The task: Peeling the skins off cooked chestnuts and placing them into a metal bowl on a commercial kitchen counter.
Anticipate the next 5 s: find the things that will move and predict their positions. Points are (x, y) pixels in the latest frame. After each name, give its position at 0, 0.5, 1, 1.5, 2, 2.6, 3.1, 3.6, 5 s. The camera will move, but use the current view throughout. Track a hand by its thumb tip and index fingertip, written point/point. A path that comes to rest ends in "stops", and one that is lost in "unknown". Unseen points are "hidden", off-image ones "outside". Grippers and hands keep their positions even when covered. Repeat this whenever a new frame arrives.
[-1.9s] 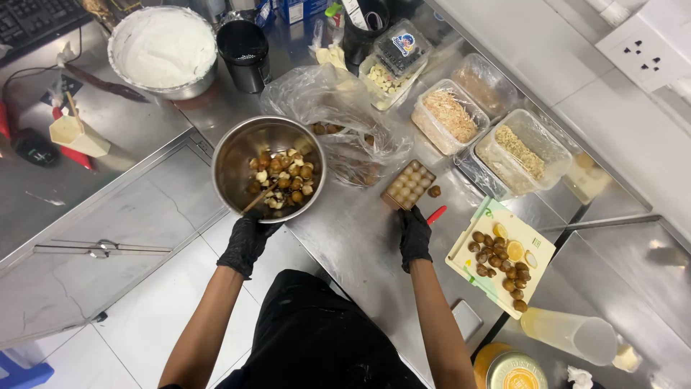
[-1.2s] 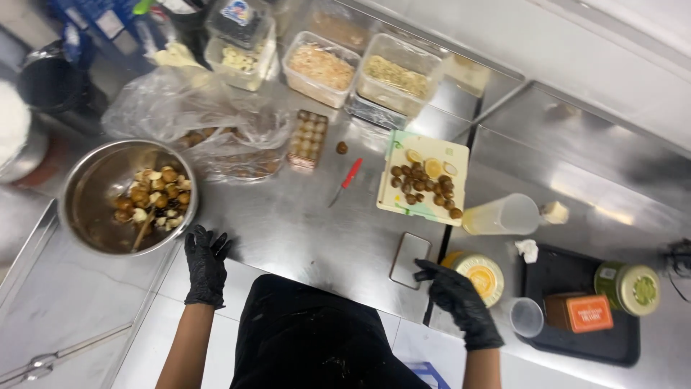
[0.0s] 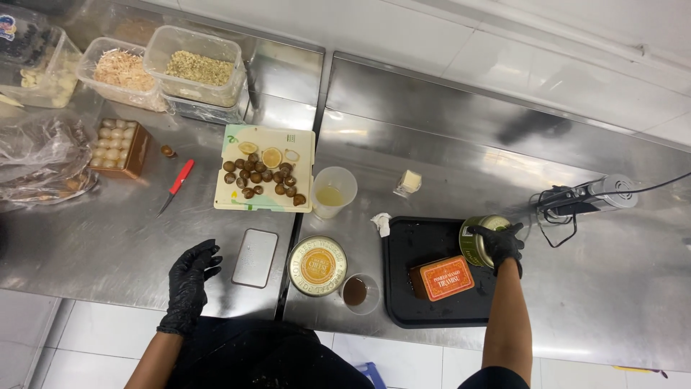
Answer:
round green tin of cream: (483, 241) (470, 223) (339, 276) (165, 338) (123, 307) (182, 282) (200, 274) stops
round lid of green tin: (496, 238) (489, 230) (371, 270) (228, 319) (215, 261) (160, 240) stops
small round brown fruit: hidden hidden hidden hidden hidden hidden hidden (195, 268) (215, 291)
left hand: (209, 254)/(213, 244) (353, 270)/(364, 252) (339, 263)/(354, 241) (206, 308)/(235, 266) (128, 287)/(157, 279) (175, 268)/(197, 265) (189, 276)/(189, 265) (180, 269)/(198, 257) (199, 300)/(202, 278)
right hand: (470, 226)/(522, 226) (497, 222)/(484, 213) (352, 323)/(388, 219) (241, 342)/(264, 251) (272, 233)/(254, 236) (244, 211)/(244, 205) (277, 200)/(279, 190) (195, 278)/(189, 259) (230, 291)/(230, 283)

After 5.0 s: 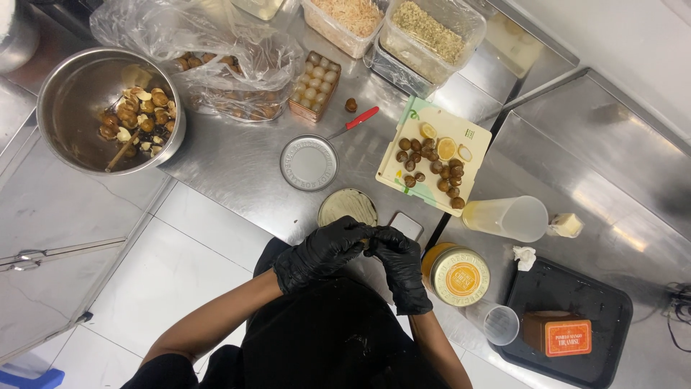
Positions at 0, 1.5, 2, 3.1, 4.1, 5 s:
steel mixing bowl: (110, 111) (110, 111) (104, 118) (228, 157) stops
small round brown fruit: (367, 242) (186, 201) (99, 157) (341, 213) hidden hidden
small round brown fruit: hidden hidden hidden hidden (407, 162) (290, 209)
left hand: (358, 247)/(372, 231) (162, 209)/(160, 193) (95, 161)/(95, 142) (342, 225)/(342, 202) (368, 208)/(367, 181) (275, 221)/(280, 199)
right hand: (372, 244)/(373, 237) (192, 192)/(189, 188) (181, 123)/(181, 100) (407, 181)/(410, 170) (399, 169)/(409, 162) (305, 205)/(303, 196)

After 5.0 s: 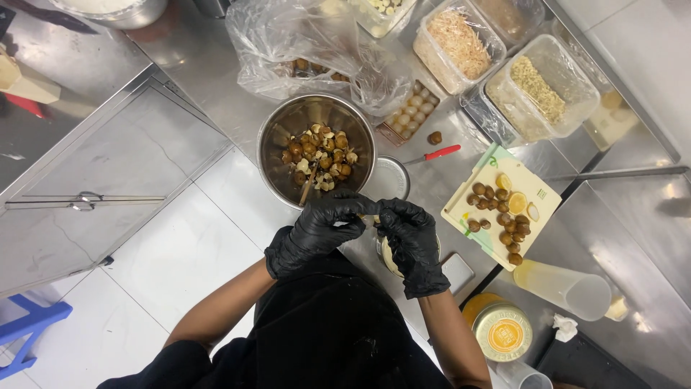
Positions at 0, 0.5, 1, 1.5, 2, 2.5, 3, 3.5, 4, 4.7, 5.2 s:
small round brown fruit: (373, 219) (345, 190) (396, 219) (407, 228) hidden hidden hidden hidden hidden hidden hidden
small round brown fruit: (474, 226) (474, 226) (474, 226) (474, 226) (477, 221) (412, 227) (369, 224) (354, 215) (349, 222) (335, 192) (415, 237)
left hand: (362, 229)/(375, 210) (331, 198)/(331, 181) (386, 234)/(403, 197) (396, 238)/(405, 198) (388, 240)/(395, 202) (400, 240)/(412, 211) (361, 232)/(372, 215) (340, 206)/(347, 193) (345, 236)/(352, 212) (330, 198)/(332, 184) (392, 251)/(404, 214)
right hand: (382, 218)/(382, 208) (359, 182)/(359, 171) (403, 229)/(403, 213) (405, 233)/(414, 220) (467, 225)/(480, 218) (408, 237)/(421, 218) (371, 229)/(373, 221) (383, 212)/(379, 202) (367, 206)/(362, 198) (364, 197)/(365, 177) (409, 250)/(415, 235)

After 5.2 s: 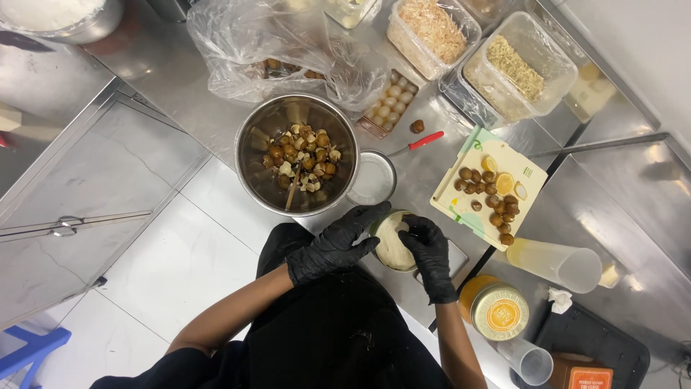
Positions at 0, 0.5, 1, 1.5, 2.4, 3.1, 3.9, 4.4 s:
small round brown fruit: (460, 185) (460, 185) (460, 185) (452, 183) (342, 217) (334, 200) (360, 208) (389, 218)
left hand: (378, 243)/(387, 204) (372, 239)/(377, 199) (368, 242)/(373, 201) (370, 246)/(377, 210) (343, 222)/(347, 207) (327, 216)/(340, 200) (353, 214)/(358, 196) (367, 225)/(377, 196)
right hand: (397, 238)/(401, 223) (388, 224)/(398, 213) (411, 208)/(419, 196) (442, 185)/(457, 172) (356, 217)/(356, 207) (354, 194)/(350, 186) (374, 211)/(373, 192) (383, 227)/(390, 211)

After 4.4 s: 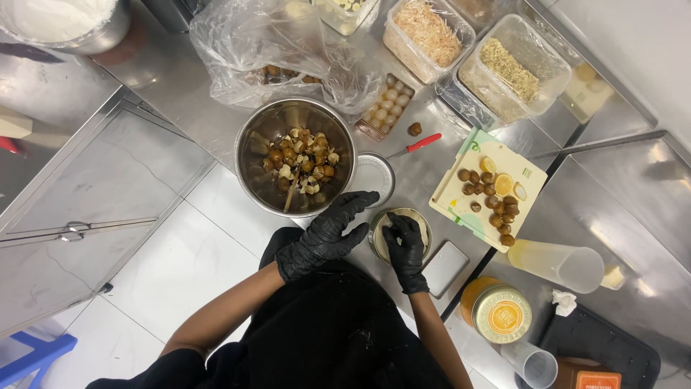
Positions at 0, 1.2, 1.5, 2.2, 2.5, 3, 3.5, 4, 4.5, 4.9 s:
small round brown fruit: hidden (382, 196) (358, 209) (338, 213) (334, 208) (332, 206) (329, 201) (321, 196) (320, 209) (308, 188)
left hand: (365, 227)/(374, 198) (359, 225)/(364, 188) (349, 223)/(355, 196) (335, 228)/(337, 207) (334, 221)/(339, 199) (328, 212)/(337, 193) (326, 203)/(330, 188) (314, 194)/(328, 183) (313, 213)/(317, 202) (304, 191)/(307, 171)
right hand: (383, 231)/(390, 215) (392, 203)/(391, 182) (367, 225)/(369, 201) (348, 223)/(350, 211) (348, 215)/(351, 207) (348, 202)/(345, 180) (341, 193)/(336, 190) (335, 202)/(334, 191) (335, 209)/(329, 196) (333, 188)/(328, 164)

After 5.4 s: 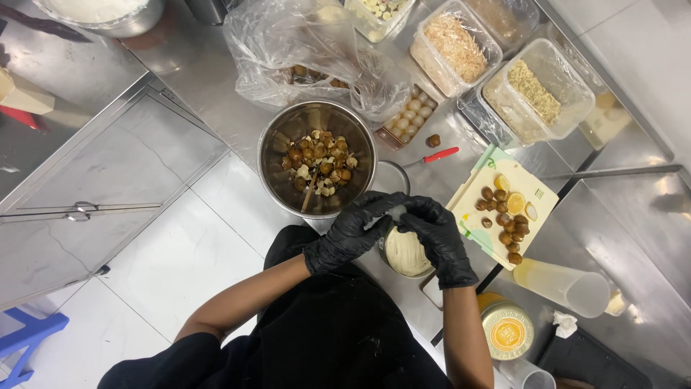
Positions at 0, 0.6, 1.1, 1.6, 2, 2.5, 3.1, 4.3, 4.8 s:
small round brown fruit: (396, 213) (405, 229) hidden hidden hidden hidden hidden hidden hidden
small round brown fruit: hidden hidden hidden (444, 199) (396, 213) (385, 209) (366, 202) (340, 190) (406, 228)
left hand: (390, 224)/(403, 197) (388, 229)/(401, 203) (381, 230)/(391, 205) (392, 237)/(397, 205) (390, 226)/(401, 201) (377, 223)/(384, 202) (354, 206)/(351, 193) (337, 194)/(341, 177) (374, 229)/(385, 196)
right hand: (406, 219)/(405, 204) (397, 245)/(403, 228) (469, 210)/(481, 199) (445, 205)/(451, 194) (398, 224)/(404, 213) (386, 226)/(389, 210) (385, 206)/(388, 199) (366, 191)/(369, 170) (407, 238)/(407, 220)

